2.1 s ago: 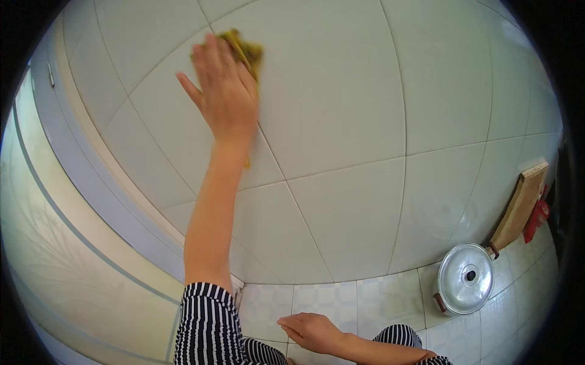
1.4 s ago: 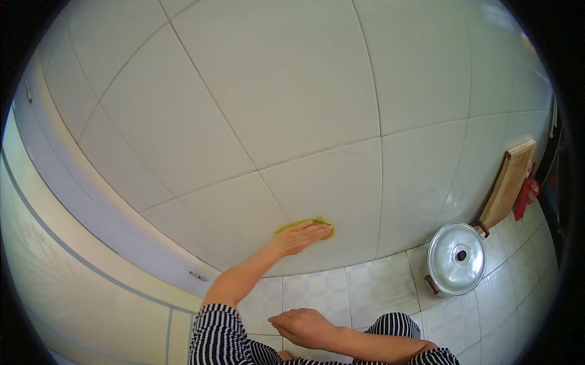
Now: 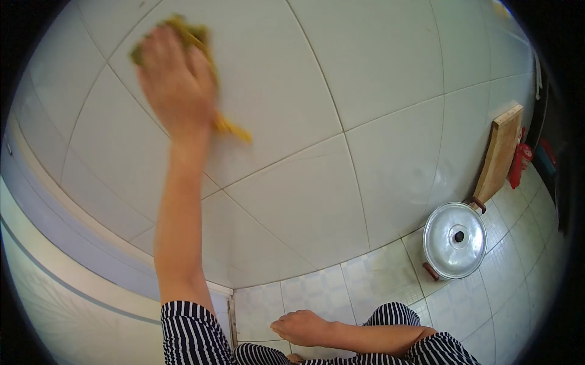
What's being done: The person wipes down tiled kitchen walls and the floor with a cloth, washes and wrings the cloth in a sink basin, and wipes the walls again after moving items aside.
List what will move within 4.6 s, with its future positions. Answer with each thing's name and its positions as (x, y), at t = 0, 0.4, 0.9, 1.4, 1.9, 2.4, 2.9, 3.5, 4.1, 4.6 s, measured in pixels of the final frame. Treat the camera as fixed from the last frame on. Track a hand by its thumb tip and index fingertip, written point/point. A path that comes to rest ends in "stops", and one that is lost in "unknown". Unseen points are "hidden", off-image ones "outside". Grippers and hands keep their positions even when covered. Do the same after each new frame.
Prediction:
yellow-green cloth: (183, 46) (327, 110) (339, 202) (288, 11) (340, 235) outside (380, 212) outside (401, 211) outside
left hand: (198, 50)/(169, 27) (346, 129)/(351, 99) (343, 216)/(357, 200) (328, 7)/outside (342, 248)/(357, 236) outside (378, 225)/(396, 212) outside (398, 221)/(413, 212) outside
right hand: (276, 331)/(280, 328) (287, 333)/(286, 331) (303, 354)/(306, 348) (305, 351)/(308, 346) (307, 360)/(309, 354) (307, 353)/(309, 348) (310, 354)/(309, 351) (309, 351)/(309, 349) (305, 348)/(304, 346) (302, 354)/(303, 350)

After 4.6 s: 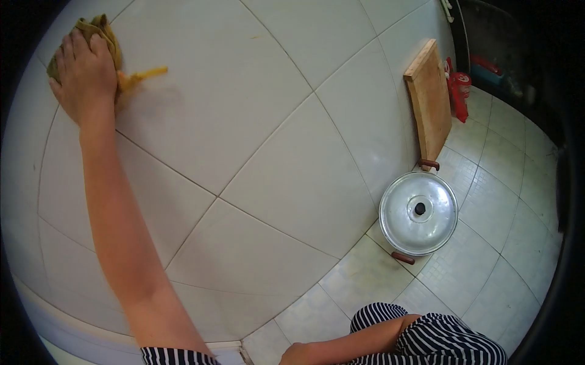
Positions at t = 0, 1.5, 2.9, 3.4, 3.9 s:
yellow-green cloth: (96, 50) (303, 125) (238, 281) (130, 70) (281, 53)
left hand: (107, 37)/(90, 23) (326, 124)/(324, 103) (222, 289)/(234, 265) (205, 271)/(183, 255) (173, 186)/(149, 167)
right hand: outside (295, 364)/(291, 359) (245, 292)/(238, 269) (116, 79)/(119, 41) (259, 61)/(275, 28)

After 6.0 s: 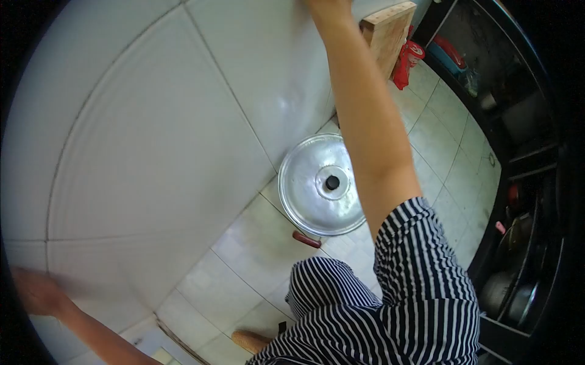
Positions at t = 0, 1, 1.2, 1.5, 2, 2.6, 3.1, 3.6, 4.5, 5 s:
yellow-green cloth: hidden (280, 116) (273, 126) (253, 170) (276, 159) (245, 190) (220, 218) (241, 199) (236, 170) (249, 166)

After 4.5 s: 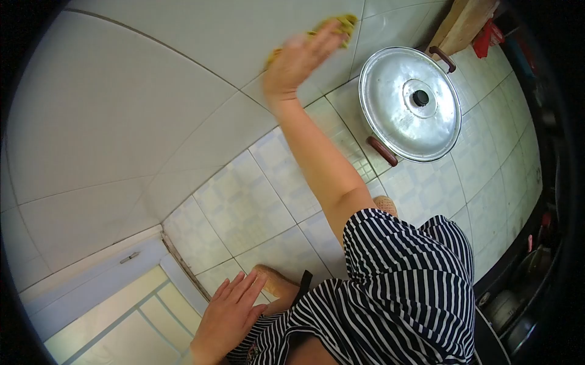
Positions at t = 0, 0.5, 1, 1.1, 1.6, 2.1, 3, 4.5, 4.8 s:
yellow-green cloth: (322, 35) (338, 39) (344, 51) (342, 58) (339, 56) (338, 43) (293, 100) (282, 102) (212, 161)
right hand: (313, 39)/(344, 29) (329, 39)/(356, 33) (339, 42)/(357, 36) (347, 53)/(355, 52) (337, 52)/(350, 44) (336, 43)/(351, 38) (294, 95)/(301, 97) (289, 94)/(278, 89) (215, 142)/(209, 147)

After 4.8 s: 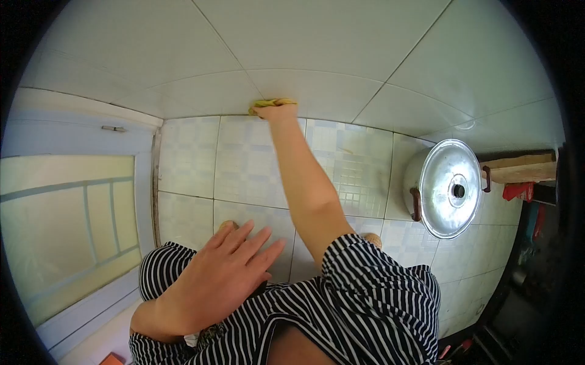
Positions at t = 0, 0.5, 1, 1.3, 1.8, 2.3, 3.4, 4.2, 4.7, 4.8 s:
yellow-green cloth: (271, 105) (324, 80) (372, 109) (376, 90) (301, 104) (267, 107) (179, 74) (205, 107) (130, 86) (169, 104)
left hand: (265, 277)/(279, 242) (267, 277)/(285, 244) (268, 290)/(285, 259) (258, 289)/(274, 258) (242, 290)/(261, 265) (229, 285)/(240, 250) (201, 285)/(216, 261) (190, 298)/(199, 263) (175, 300)/(182, 264) (174, 295)/(181, 262)
right hand: (290, 93)/(278, 91) (319, 84)/(345, 79) (366, 103)/(386, 105) (355, 94)/(368, 76) (304, 117)/(291, 108) (275, 116)/(263, 111) (189, 89)/(171, 84) (217, 113)/(205, 111) (144, 97)/(130, 96) (186, 110)/(174, 109)

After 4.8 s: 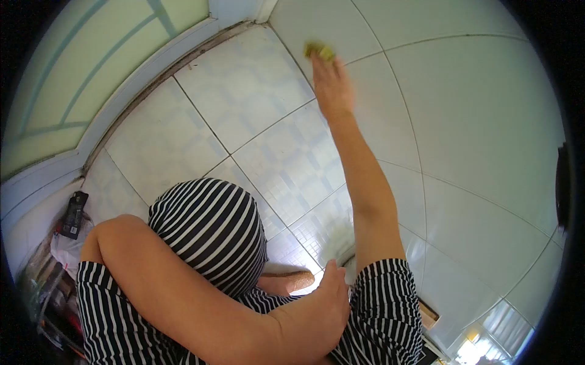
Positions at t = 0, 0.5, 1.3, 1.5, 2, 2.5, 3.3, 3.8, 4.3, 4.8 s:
yellow-green cloth: (321, 55) outside (312, 23) (305, 52) (295, 14) (291, 15) (351, 184) (358, 239) (340, 194) (317, 202)
left hand: (318, 332)/(343, 301) (311, 335)/(337, 300) (320, 326)/(341, 292) (326, 319)/(341, 286) (333, 308)/(339, 276) (333, 308)/(346, 272) (332, 315)/(350, 298) (337, 312)/(353, 297) (329, 316)/(350, 296) (338, 314)/(355, 298)
right hand: (324, 81)/(316, 62) (374, 14)/outside (309, 48)/(305, 29) (307, 70)/(302, 52) (300, 40)/(293, 25) (305, 32)/(296, 12) (346, 183)/(352, 179) (358, 238)/(361, 235) (326, 202)/(339, 194) (306, 210)/(317, 205)

